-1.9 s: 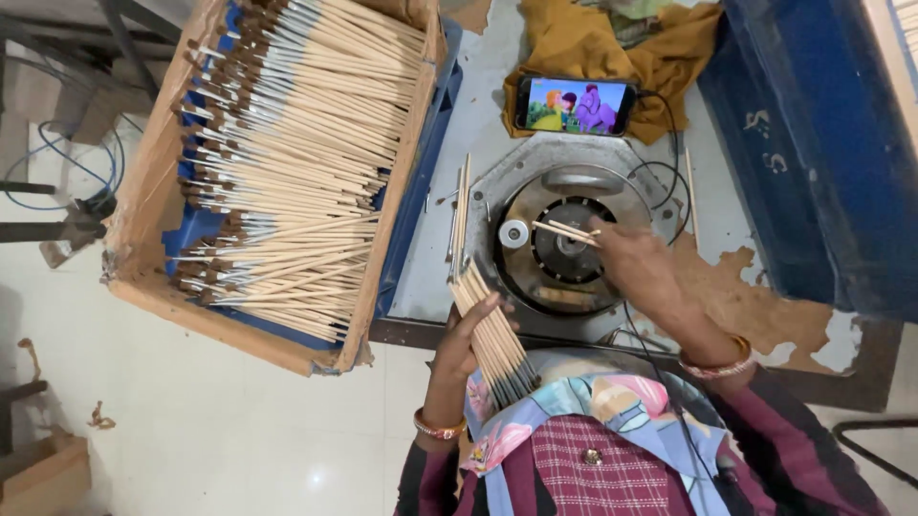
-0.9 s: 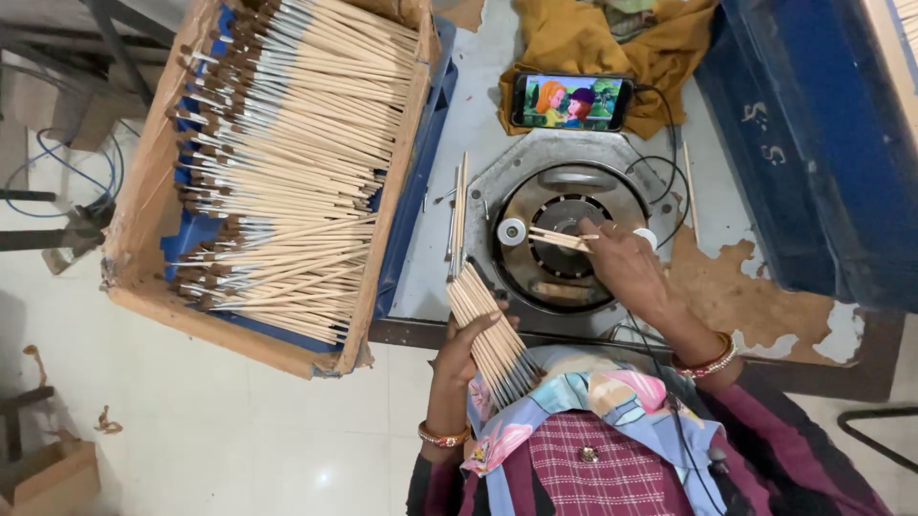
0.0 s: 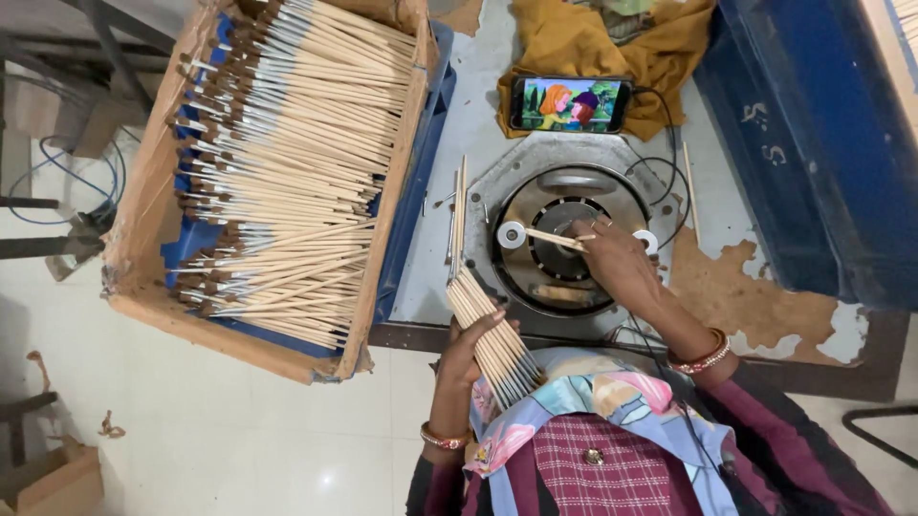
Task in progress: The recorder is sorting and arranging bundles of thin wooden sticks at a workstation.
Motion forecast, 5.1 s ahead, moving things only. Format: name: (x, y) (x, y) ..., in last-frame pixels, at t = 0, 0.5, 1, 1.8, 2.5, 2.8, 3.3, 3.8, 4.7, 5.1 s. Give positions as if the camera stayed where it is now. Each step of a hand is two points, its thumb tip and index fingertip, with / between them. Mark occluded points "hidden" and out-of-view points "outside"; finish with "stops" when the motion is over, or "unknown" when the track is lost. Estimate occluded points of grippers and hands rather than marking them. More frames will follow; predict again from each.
large bundle of wooden-handled brushes: (492, 338) (524, 324) (500, 324) (498, 318) (506, 329) (492, 332) (523, 319) (530, 320) (502, 325) (510, 308)
small bunch of wooden-handled brushes: (571, 244) (566, 287) (586, 243) (614, 239) (585, 299) (579, 238) (608, 235) (591, 236) (585, 309) (632, 237)
left hand: (496, 311)/(494, 301) (546, 333)/(546, 299) (515, 308)/(510, 295) (515, 304)/(509, 292) (533, 328)/(526, 297) (487, 299)/(491, 296) (539, 307)/(534, 285) (554, 319)/(545, 291) (508, 302)/(505, 289) (533, 309)/(523, 274)
right hand: (587, 243)/(580, 230) (566, 308)/(563, 290) (622, 246)/(611, 229) (614, 259)/(607, 239) (585, 313)/(578, 292) (593, 244)/(592, 229) (584, 258)/(587, 266) (569, 259)/(577, 272) (565, 308)/(559, 309) (616, 249)/(611, 240)

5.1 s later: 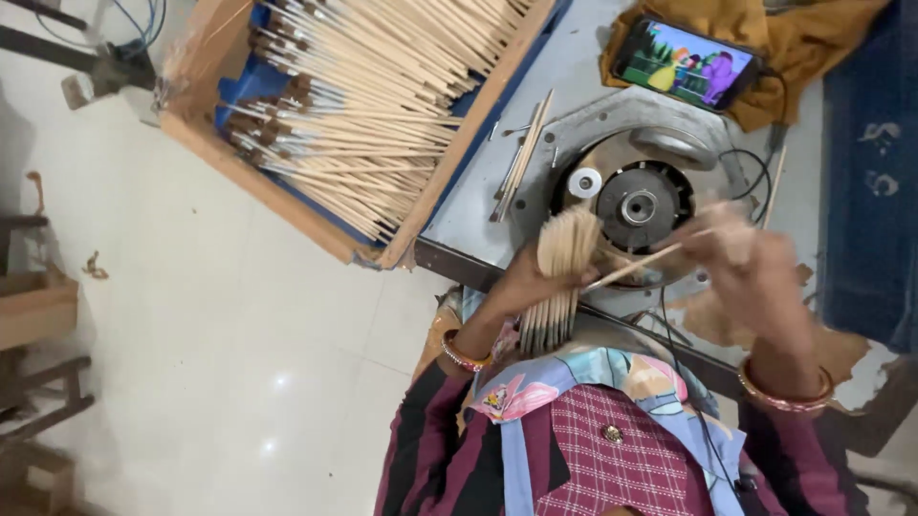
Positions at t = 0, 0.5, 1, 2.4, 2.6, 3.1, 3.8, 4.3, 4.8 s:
large bundle of wooden-handled brushes: (559, 275) (532, 275) (558, 282) (536, 277) (555, 271) (535, 278) (537, 280) (560, 286) (527, 280)
small bunch of wooden-handled brushes: (724, 234) (658, 214) (610, 271) (647, 211) (610, 258) (648, 212) (656, 210) (616, 274) (637, 214)
left hand: (585, 282)/(583, 245) (544, 251)/(544, 244) (577, 296)/(577, 263) (551, 264)/(547, 253) (577, 279)/(573, 242) (544, 252)/(542, 243) (558, 266)/(551, 251) (584, 290)/(586, 265) (537, 261)/(536, 246)
right hand: (703, 242)/(699, 232) (674, 226)/(675, 204) (628, 278)/(637, 262) (664, 227)/(661, 199) (634, 268)/(635, 225) (665, 221)/(661, 202) (678, 220)/(674, 193) (631, 286)/(628, 263) (658, 223)/(654, 201)

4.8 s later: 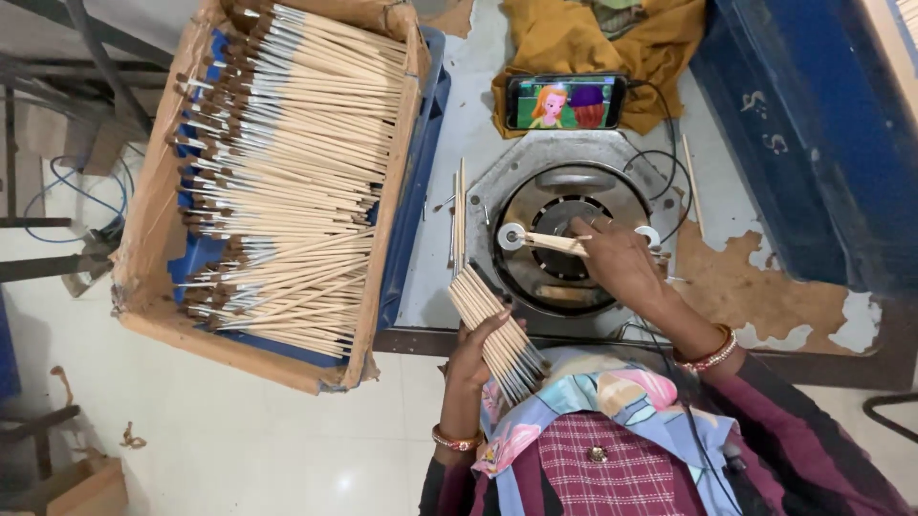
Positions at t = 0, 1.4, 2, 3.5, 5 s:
large bundle of wooden-handled brushes: (496, 333) (507, 322) (514, 326) (505, 324) (506, 335)
small bunch of wooden-handled brushes: (569, 247) (597, 249) (551, 314) (577, 246) (581, 248)
left hand: (499, 313)/(497, 297) (524, 305)/(522, 297) (541, 331)/(531, 302) (518, 317)/(515, 302) (507, 312)/(506, 300)
right hand: (591, 249)/(580, 231) (619, 267)/(609, 236) (573, 316)/(562, 291) (589, 258)/(581, 238) (597, 252)/(589, 232)

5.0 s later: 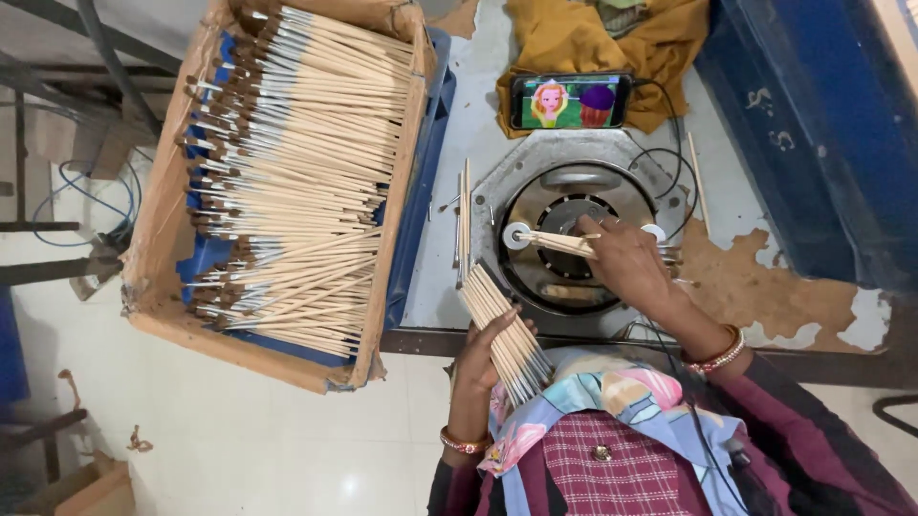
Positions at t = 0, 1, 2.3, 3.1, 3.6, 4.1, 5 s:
large bundle of wooden-handled brushes: (505, 335) (503, 329) (510, 329) (525, 325) (531, 324) (516, 317) (504, 323)
small bunch of wooden-handled brushes: (577, 247) (576, 241) (599, 249) (591, 249) (596, 252) (602, 302) hidden
left hand: (505, 312)/(504, 300) (519, 321)/(516, 313) (517, 305)/(518, 295) (548, 323)/(539, 305) (557, 325)/(544, 302) (526, 309)/(515, 286) (511, 305)/(508, 289)
right hand: (593, 250)/(584, 231) (589, 260)/(577, 227) (608, 253)/(596, 227) (566, 271)/(576, 265) (568, 276)/(573, 270) (580, 321)/(575, 311) (851, 164)/(861, 134)

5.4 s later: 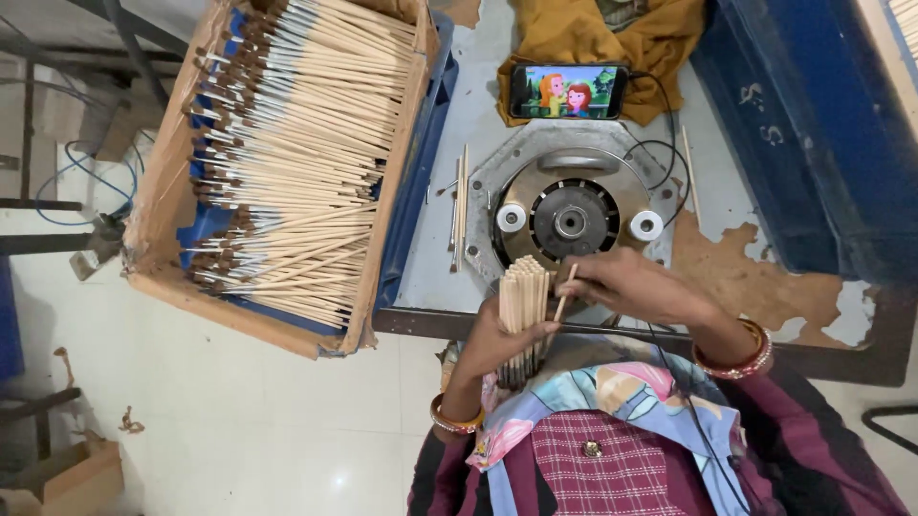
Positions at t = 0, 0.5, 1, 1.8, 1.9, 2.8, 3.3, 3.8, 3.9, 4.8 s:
large bundle of wooden-handled brushes: (522, 317) (500, 309) (506, 311) (502, 317) (501, 314) (495, 302) (502, 319) (492, 310) (493, 321) (497, 321)
small bunch of wooden-handled brushes: (565, 292) (584, 222) (523, 281) (524, 287) (560, 278) (625, 231) (575, 239) (572, 229) (570, 235) (567, 238)
left hand: (551, 323)/(542, 293) (515, 301)/(512, 291) (525, 320)/(518, 298) (521, 320)/(515, 298) (523, 314)/(518, 295) (516, 301)/(512, 290) (515, 313)/(511, 298) (507, 300)/(502, 286) (501, 304)/(498, 289) (503, 309)/(501, 296)
right hand: (576, 285)/(573, 278) (588, 236)/(588, 222) (552, 279)/(554, 269) (550, 284)/(549, 267) (570, 280)/(565, 267) (603, 251)/(585, 231) (573, 262)/(559, 242) (595, 232)/(592, 221) (590, 234)/(585, 223) (587, 244)/(579, 225)

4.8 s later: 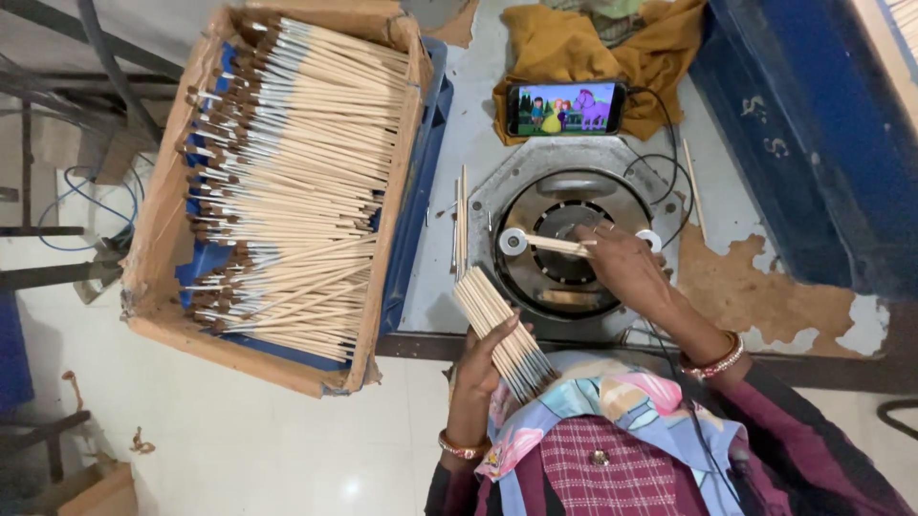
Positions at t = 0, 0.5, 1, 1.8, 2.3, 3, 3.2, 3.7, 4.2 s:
large bundle of wooden-handled brushes: (505, 333) (509, 323) (509, 329) (507, 328) (505, 325) (513, 327) (512, 330) (514, 312) (507, 327)
small bunch of wooden-handled brushes: (572, 248) (592, 241) (557, 284) (569, 258) (579, 242) (581, 245) (574, 248) (624, 247) (570, 257)
left hand: (510, 321)/(508, 306) (520, 310)/(522, 302) (529, 325)/(525, 309) (526, 321)/(522, 308) (511, 310)/(507, 299) (521, 307)/(525, 300) (513, 317)/(514, 305) (532, 311)/(526, 292) (523, 320)/(518, 306)
right hand: (594, 253)/(584, 235) (620, 257)/(610, 237) (574, 292)/(565, 272) (577, 279)/(568, 255) (602, 247)/(594, 226) (613, 251)/(601, 226) (598, 247)/(589, 229) (607, 269)/(596, 253) (579, 273)/(565, 245)

